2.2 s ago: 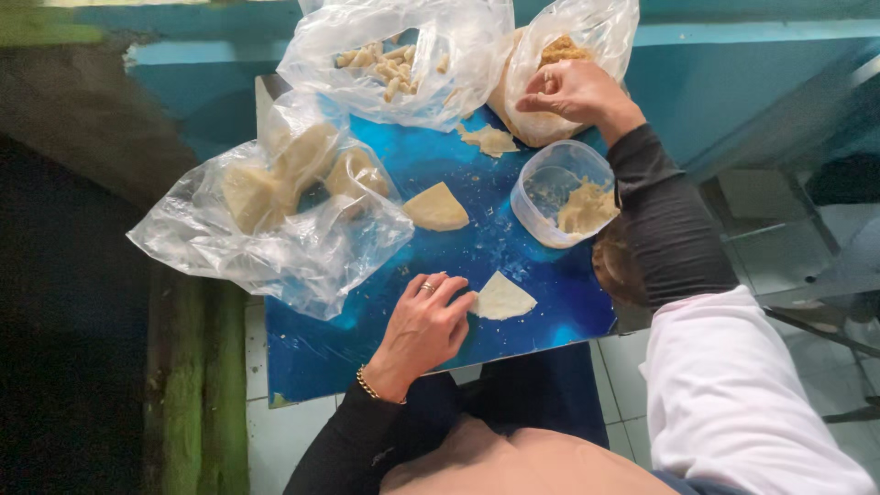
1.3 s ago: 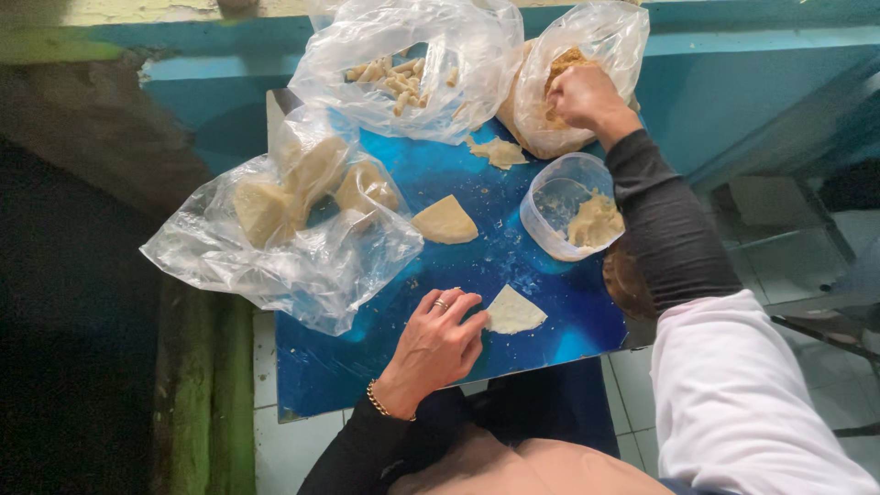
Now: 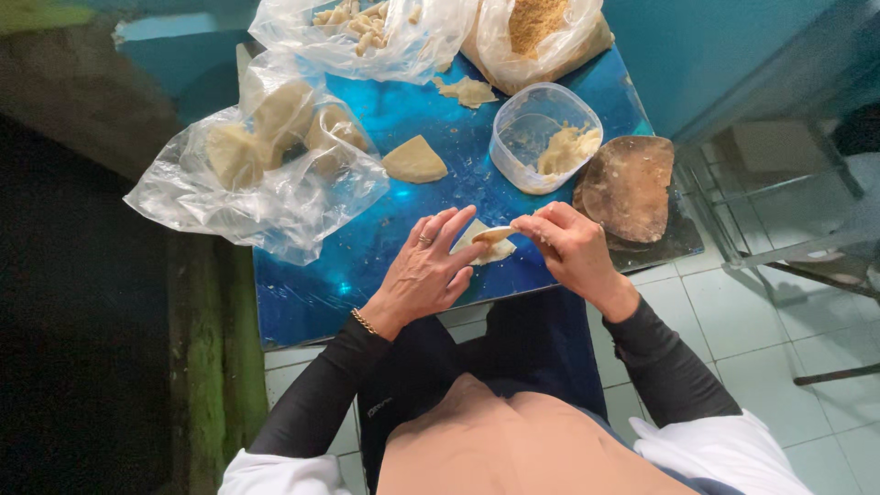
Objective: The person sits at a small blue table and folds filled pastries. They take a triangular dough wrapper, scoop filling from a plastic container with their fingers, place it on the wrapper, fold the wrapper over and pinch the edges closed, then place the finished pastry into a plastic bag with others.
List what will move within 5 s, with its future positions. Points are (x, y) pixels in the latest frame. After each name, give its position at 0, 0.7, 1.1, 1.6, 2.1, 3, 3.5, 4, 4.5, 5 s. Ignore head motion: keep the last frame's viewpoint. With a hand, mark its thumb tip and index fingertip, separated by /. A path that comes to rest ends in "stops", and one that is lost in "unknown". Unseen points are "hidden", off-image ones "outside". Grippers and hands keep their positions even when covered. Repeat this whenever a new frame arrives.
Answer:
small plastic spoon: (496, 235) (575, 41) (530, 40) stops
triangular dough wrapper: (490, 245) (490, 245) (490, 245) (483, 247) (485, 243) (481, 238) (481, 235) (482, 227) (487, 223) (481, 212)
left hand: (467, 272)/(484, 243) (459, 261)/(451, 243) (459, 261)/(450, 256) (460, 255)/(450, 257) (480, 265)/(475, 252) (471, 237)/(462, 232) (478, 242)/(472, 241) (477, 241)/(473, 237) (479, 237)/(475, 229) (477, 220)/(471, 214)
right hand: (529, 232)/(517, 223) (614, 39)/(603, 42) (533, 69)/(540, 49) (505, 250)/(515, 245) (495, 266)/(499, 238) (494, 246)/(485, 235) (485, 237)/(488, 232) (485, 228)/(490, 227) (490, 226)/(489, 220) (490, 236)/(480, 205)

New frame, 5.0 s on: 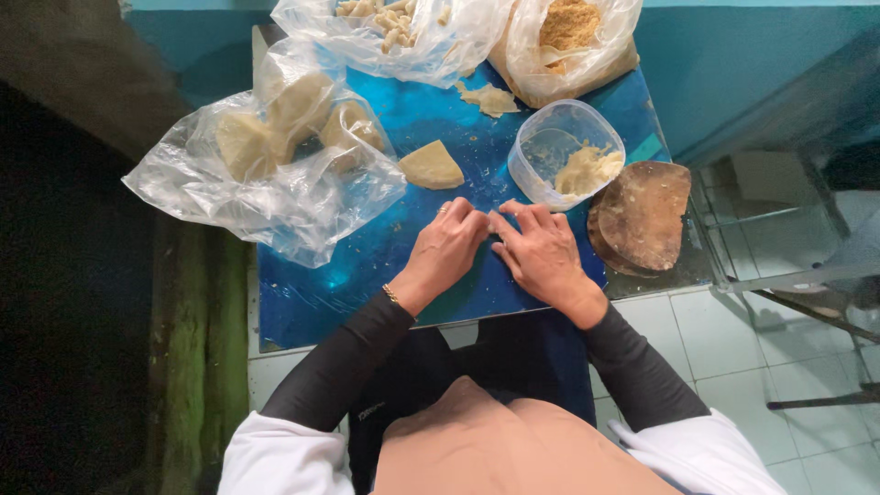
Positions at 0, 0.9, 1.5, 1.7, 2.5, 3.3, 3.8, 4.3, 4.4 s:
triangular dough wrapper: hidden hidden (442, 166) (441, 167) (483, 246) (494, 249) stops
left hand: (486, 232)/(481, 226) (442, 192)/(444, 194) (434, 213)/(429, 177) (434, 210)/(429, 171) (432, 212)/(432, 197) (462, 277)/(472, 262) stops
right hand: (498, 250)/(491, 217) (440, 178)/(440, 158) (439, 169)/(440, 163) (439, 161)/(438, 155) (516, 279)/(491, 257) (563, 206)/(567, 198) (523, 248)/(487, 224) (526, 253)/(488, 234) (532, 253)/(494, 235)

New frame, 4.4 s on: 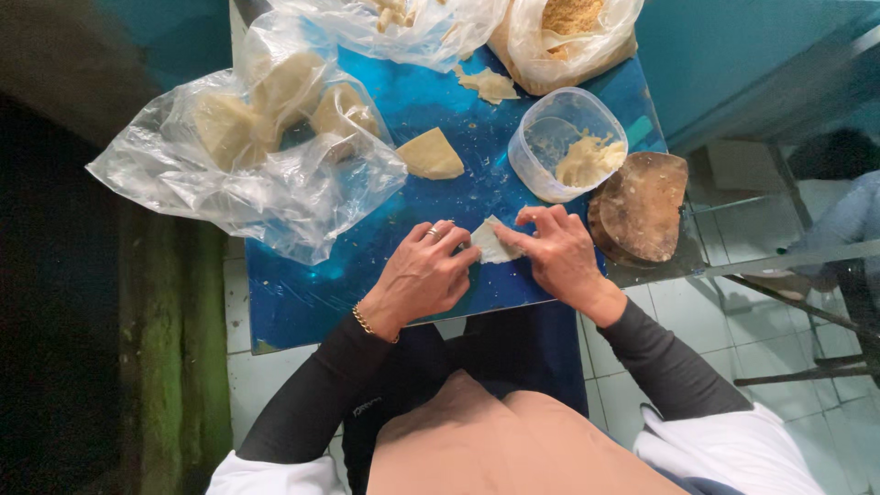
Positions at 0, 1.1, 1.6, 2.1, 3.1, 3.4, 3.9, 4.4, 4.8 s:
small plastic spoon: (558, 41) (554, 28) (559, 26) (576, 26) (507, 236) (511, 236) (540, 208) (554, 45) (598, 18)
left hand: (460, 276)/(471, 257) (460, 277)/(471, 255) (463, 279)/(464, 266) (460, 262)/(464, 252) (468, 266)/(486, 242) (468, 268)/(486, 244) (465, 264)/(478, 243) (459, 249)/(456, 237) (459, 247)/(456, 235)
right hand: (532, 246)/(494, 229) (566, 13)/(563, 13) (566, 14)/(555, 14) (618, 11)/(611, 7) (551, 255)/(527, 242) (552, 259)/(529, 247) (588, 214)/(577, 204) (568, 10)/(551, 14) (635, 9)/(621, 9)

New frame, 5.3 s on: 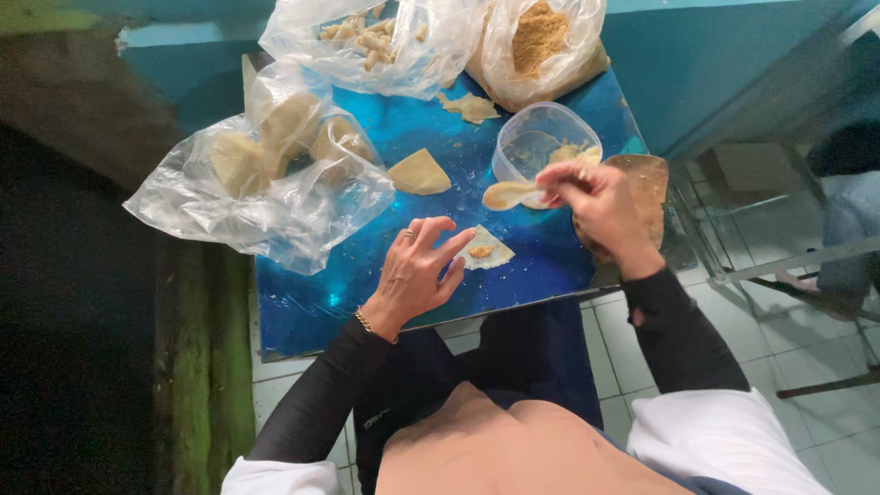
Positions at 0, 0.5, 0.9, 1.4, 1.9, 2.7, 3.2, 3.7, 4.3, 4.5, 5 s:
small plastic spoon: (514, 194) (497, 241) (500, 237) (528, 53) stops
left hand: (458, 262)/(470, 233) (463, 277)/(479, 252) (470, 279)/(483, 256) (459, 261)/(448, 257) (461, 260)/(451, 260) (468, 264)/(468, 255) (471, 267)/(468, 254) (471, 271)/(473, 248) (474, 271)/(471, 257) (474, 253)/(470, 251) (471, 244)/(468, 242)
right hand: (559, 184)/(546, 181) (544, 250)/(519, 240) (548, 244)/(524, 236) (547, 42)/(535, 36) (511, 258)/(519, 254) (502, 261)/(505, 239) (490, 267)/(495, 245) (484, 272)/(489, 249) (488, 259)/(485, 251) (483, 250)/(486, 235) (488, 262)/(482, 250)

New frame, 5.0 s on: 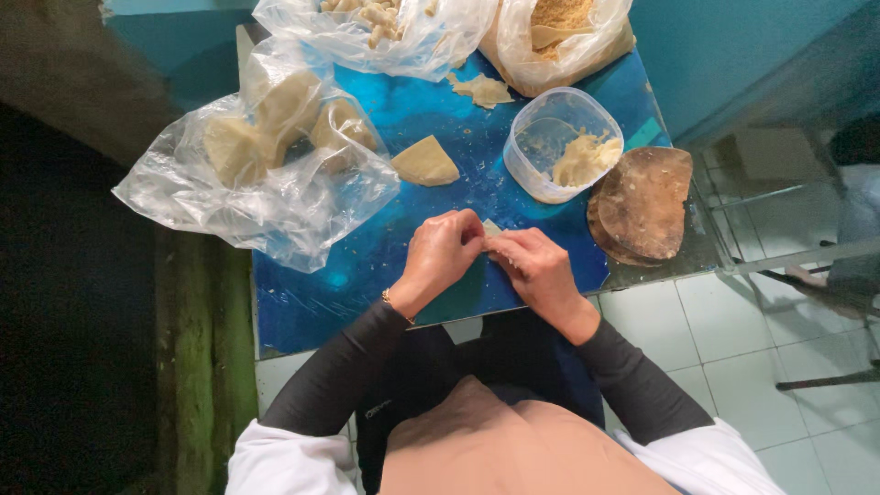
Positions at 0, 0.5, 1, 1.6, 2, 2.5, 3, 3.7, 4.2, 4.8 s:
triangular dough wrapper: (490, 235) (490, 232) (494, 230) (493, 221) (490, 203) outside hidden hidden hidden hidden
triangular dough wrapper: hidden hidden hidden hidden hidden hidden (430, 159) (466, 231) (478, 233) (479, 234)
left hand: (479, 237)/(476, 234) (481, 235)/(480, 236) (486, 238)/(483, 234) (488, 225)/(486, 219) (483, 204)/(473, 209) (475, 197)/(463, 218) (463, 207)/(446, 213) (431, 200)/(431, 190) (462, 253)/(473, 238) (476, 274)/(485, 253)
right hand: (496, 257)/(491, 244) (496, 246)/(499, 231) (497, 240)/(500, 224) (506, 242)/(496, 222) (490, 221)/(491, 202) outside (432, 152)/(434, 147) (496, 242)/(477, 229) (560, 199)/(564, 175) (567, 203)/(571, 195)

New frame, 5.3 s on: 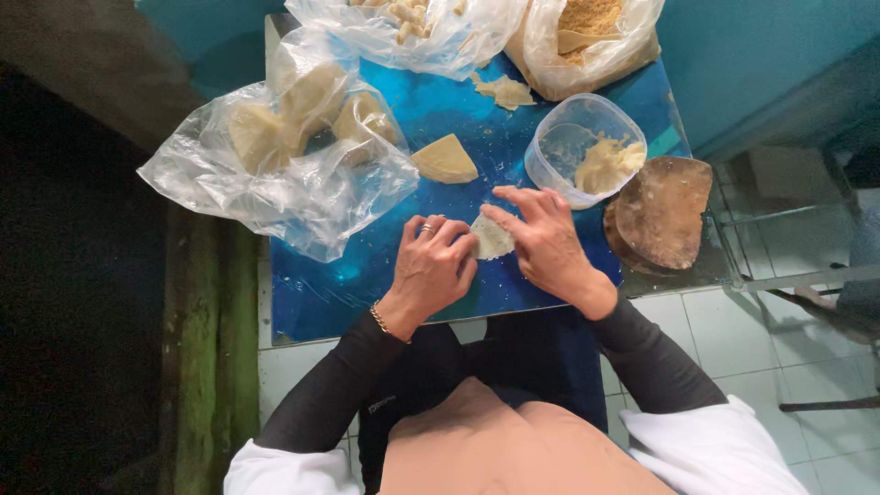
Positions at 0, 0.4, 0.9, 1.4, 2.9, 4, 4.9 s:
small plastic spoon: (576, 41) (576, 41) (576, 41) (582, 39) (606, 29) (496, 233) (565, 124)
left hand: (471, 257)/(472, 245) (471, 260)/(471, 248) (470, 255)/(469, 247) (470, 258)/(464, 253) (471, 258)/(465, 253) (474, 268)/(496, 236) (471, 267)/(478, 246)
right hand: (522, 238)/(487, 211) (528, 225)/(497, 205) (545, 247)/(508, 238) (600, 42)/(609, 43) (634, 21)/(635, 21) (528, 235)/(515, 222) (601, 124)/(593, 120)

